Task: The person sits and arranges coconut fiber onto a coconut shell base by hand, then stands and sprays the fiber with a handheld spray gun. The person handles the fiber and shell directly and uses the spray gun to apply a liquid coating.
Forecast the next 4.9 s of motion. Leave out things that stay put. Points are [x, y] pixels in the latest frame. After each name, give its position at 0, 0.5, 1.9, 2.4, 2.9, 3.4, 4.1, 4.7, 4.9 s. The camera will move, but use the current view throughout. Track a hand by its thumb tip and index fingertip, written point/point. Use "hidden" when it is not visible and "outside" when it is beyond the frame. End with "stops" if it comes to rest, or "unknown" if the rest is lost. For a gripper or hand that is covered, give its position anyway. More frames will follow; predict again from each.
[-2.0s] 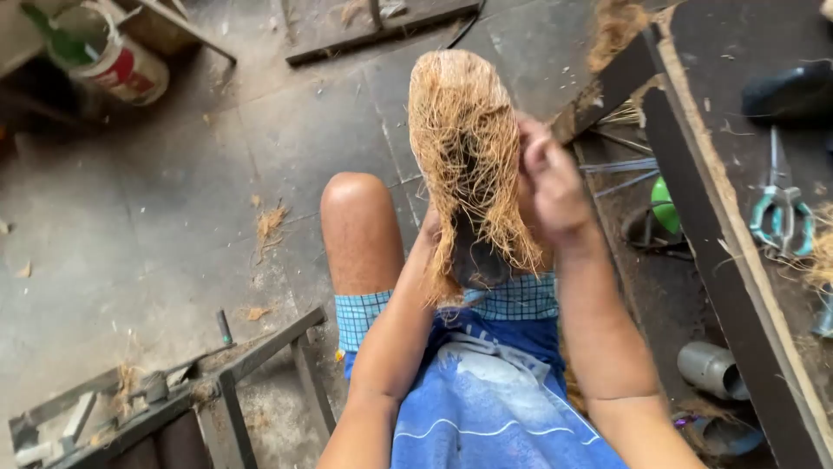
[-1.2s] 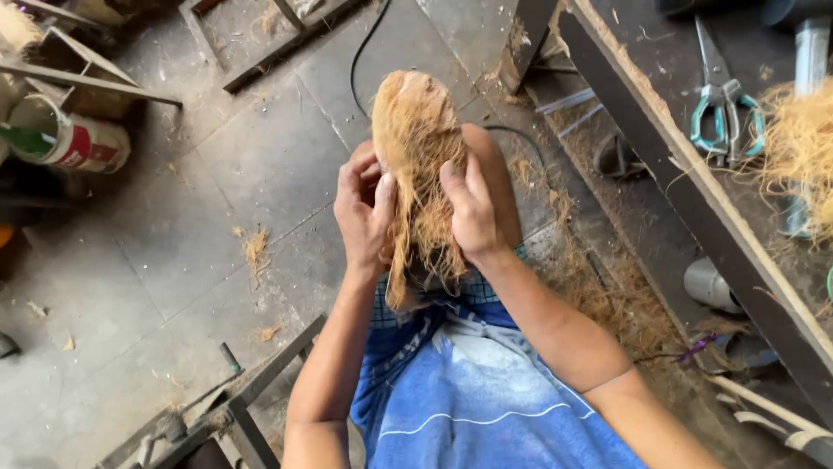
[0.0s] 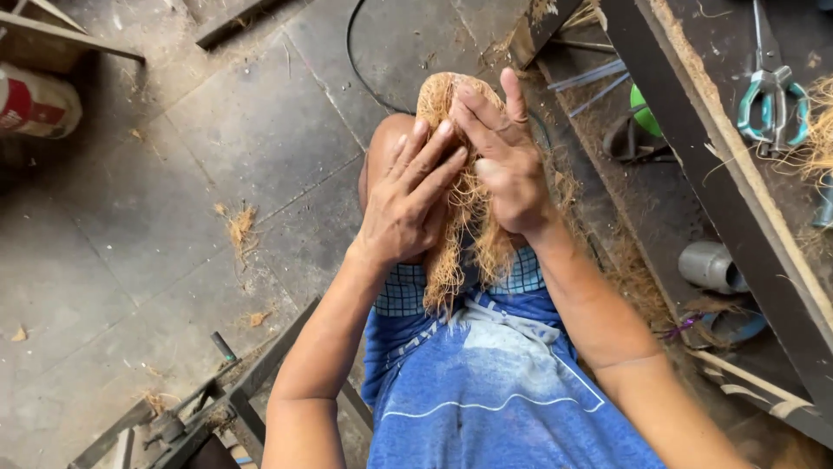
small tuft of coconut fiber: hidden hidden hidden outside outside outside [771, 132] [503, 184] [506, 189]
large pile of loose coconut fiber: [820, 130] [820, 130] outside [825, 127] outside [799, 133] stops
left hand: [444, 188]/[461, 152] [449, 182]/[469, 151] [784, 152]/outside [780, 160]/outside [804, 140]/outside outside [794, 146]/[790, 143] [506, 203]/[500, 187] [512, 206]/[502, 193]
right hand: [483, 154]/[463, 110] [480, 159]/[503, 108] outside outside outside outside [790, 113]/[820, 108] [517, 185]/[515, 188] [518, 193]/[511, 196]

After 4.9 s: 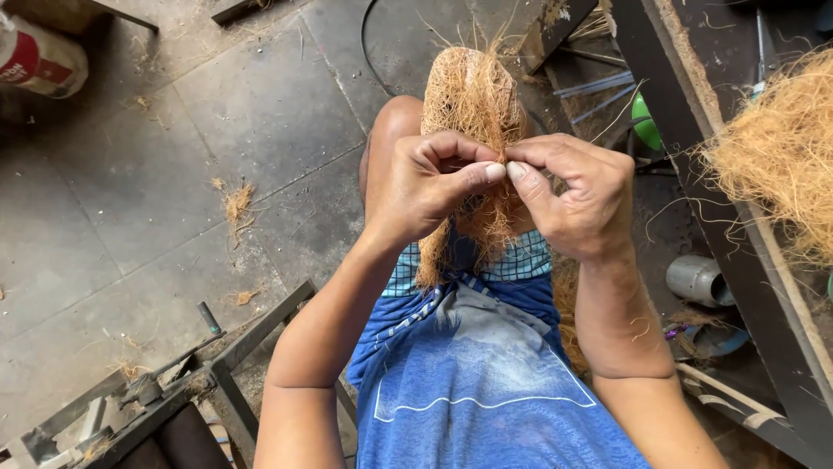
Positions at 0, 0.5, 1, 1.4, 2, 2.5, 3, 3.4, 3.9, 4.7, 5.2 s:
fiber-covered coconut shell base: [466, 134] [466, 134] [466, 134] [466, 134] [466, 134] [466, 134] [466, 134] [466, 134] [466, 134] [472, 155] [470, 156]
small tuft of coconut fiber: [500, 154] [495, 159] [490, 165] [496, 172] [500, 182] [542, 191] [540, 155] [513, 162] [640, 208] [496, 172] [485, 176]
left hand: [504, 173]/[495, 160] [500, 179]/[493, 177] [494, 189]/[487, 190] [494, 187]/[491, 192] [498, 197]/[494, 202] [425, 192]/[418, 204] [526, 190]/[520, 183] [523, 207]/[519, 204] [504, 266]/[503, 244] [487, 160]/[472, 134] [462, 173]/[459, 136]
right hand: [510, 156]/[503, 160] [510, 162]/[503, 170] [507, 176]/[500, 184] [508, 181]/[499, 189] [509, 183]/[509, 199] [611, 160]/[600, 162] [568, 185]/[554, 197] [537, 174]/[539, 167] [661, 175]/[724, 54] [508, 134]/[517, 125] [494, 158]/[505, 153]

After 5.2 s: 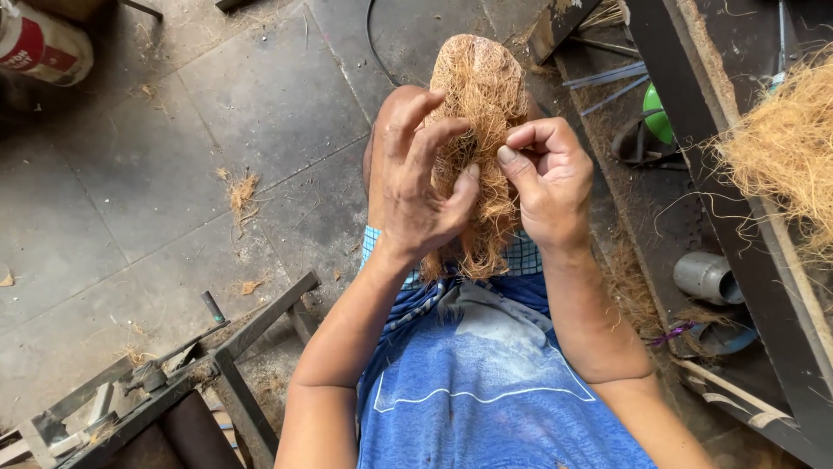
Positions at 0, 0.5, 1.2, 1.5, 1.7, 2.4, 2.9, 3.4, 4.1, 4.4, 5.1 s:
small tuft of coconut fiber: [492, 167] [490, 155] [497, 161] [503, 158] [490, 151] [506, 132] [503, 127] hidden hidden hidden hidden
left hand: [468, 163]/[466, 124] [492, 157]/[478, 144] [488, 166]/[472, 180] [477, 171]/[461, 183] [474, 171]/[462, 181] [489, 125]/[477, 143] [483, 124]/[484, 125] [467, 132]/[462, 129] [479, 139]/[469, 121] [461, 140]/[462, 118] [497, 164]/[485, 117]
right hand: [502, 149]/[512, 143] [507, 152]/[505, 150] [519, 154]/[520, 154] [526, 158]/[528, 156] [490, 161]/[521, 117] [539, 98]/[537, 103] [510, 78]/[514, 78] [503, 148]/[518, 113] [492, 155]/[490, 93] [501, 174]/[481, 119] [476, 284]/[491, 243]

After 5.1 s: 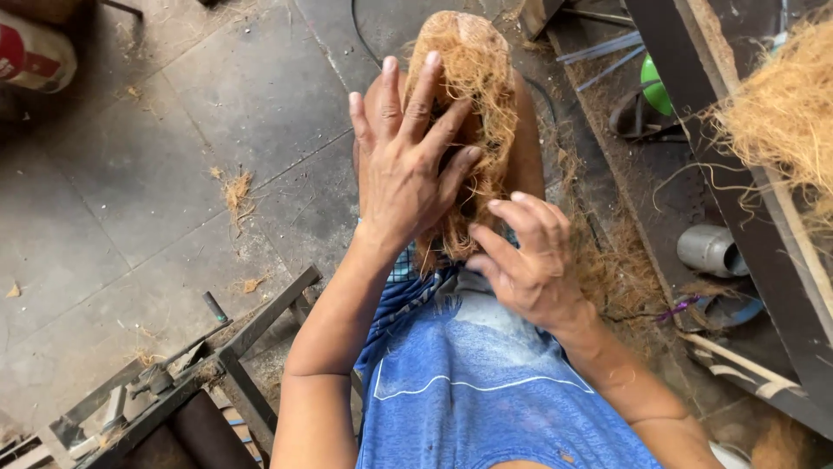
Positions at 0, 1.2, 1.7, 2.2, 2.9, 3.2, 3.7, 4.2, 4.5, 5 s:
left hand: [483, 147]/[469, 99] [455, 131]/[427, 91] [451, 122]/[411, 67] [442, 147]/[418, 88] [415, 135]/[396, 88] [419, 136]/[401, 88] [437, 141]/[418, 97] [455, 135]/[435, 93] [449, 136]/[438, 97] [458, 142]/[427, 90]

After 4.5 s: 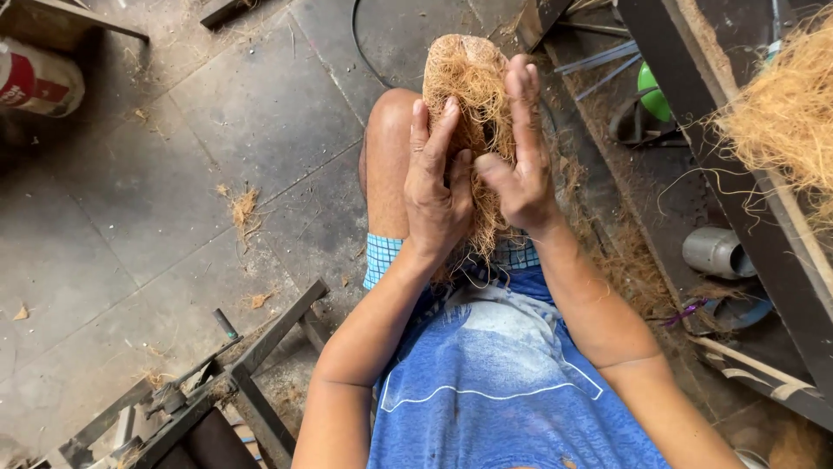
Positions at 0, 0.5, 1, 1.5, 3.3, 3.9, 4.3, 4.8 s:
fiber-covered coconut shell base: [474, 146] [466, 141] [478, 144] [470, 130] [557, 58] [560, 76] [587, 36] [642, 8]
left hand: [457, 153]/[448, 117] [468, 159]/[437, 112] [474, 157]/[450, 108] [460, 139]/[429, 91] [508, 148]/[443, 25] [537, 159]/[483, 41] [563, 105]/outside [587, 119]/[545, 29]
right hand: [487, 161]/[516, 78] [480, 161]/[484, 119] [520, 152]/[527, 103] [517, 140]/[521, 92] [514, 148]/[483, 46] [648, 127]/outside [598, 62]/outside outside

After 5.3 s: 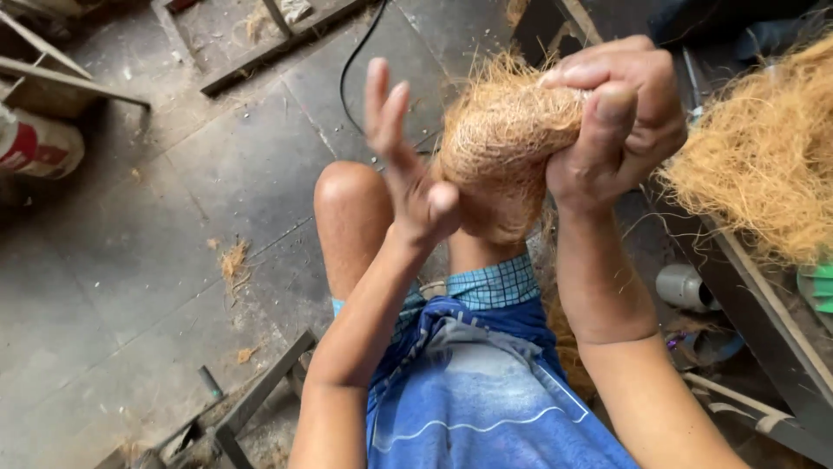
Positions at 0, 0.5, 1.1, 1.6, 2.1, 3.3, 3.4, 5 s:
fiber-covered coconut shell base: [508, 146] [555, 139] [497, 131] [420, 148] [401, 144] [435, 190] [435, 187] [419, 199]
large pile of loose coconut fiber: [761, 156] [761, 156] [761, 156] [761, 156] [761, 156] [761, 156] [761, 156] [781, 148]
left hand: [454, 200]/[418, 102] [532, 137]/[527, 71] [424, 103]/[432, 48] [396, 117]/[391, 61] [392, 112]/[400, 71] [398, 214]/[396, 181] [417, 231]/[425, 200] [743, 205]/[762, 188]
right hand: [619, 99]/[578, 91] [626, 136]/[613, 52] [489, 123]/[520, 54] [471, 71]/[439, 22] [444, 65]/[427, 62] [450, 196]/[497, 143] [447, 191]/[500, 137] [769, 224]/[780, 197]

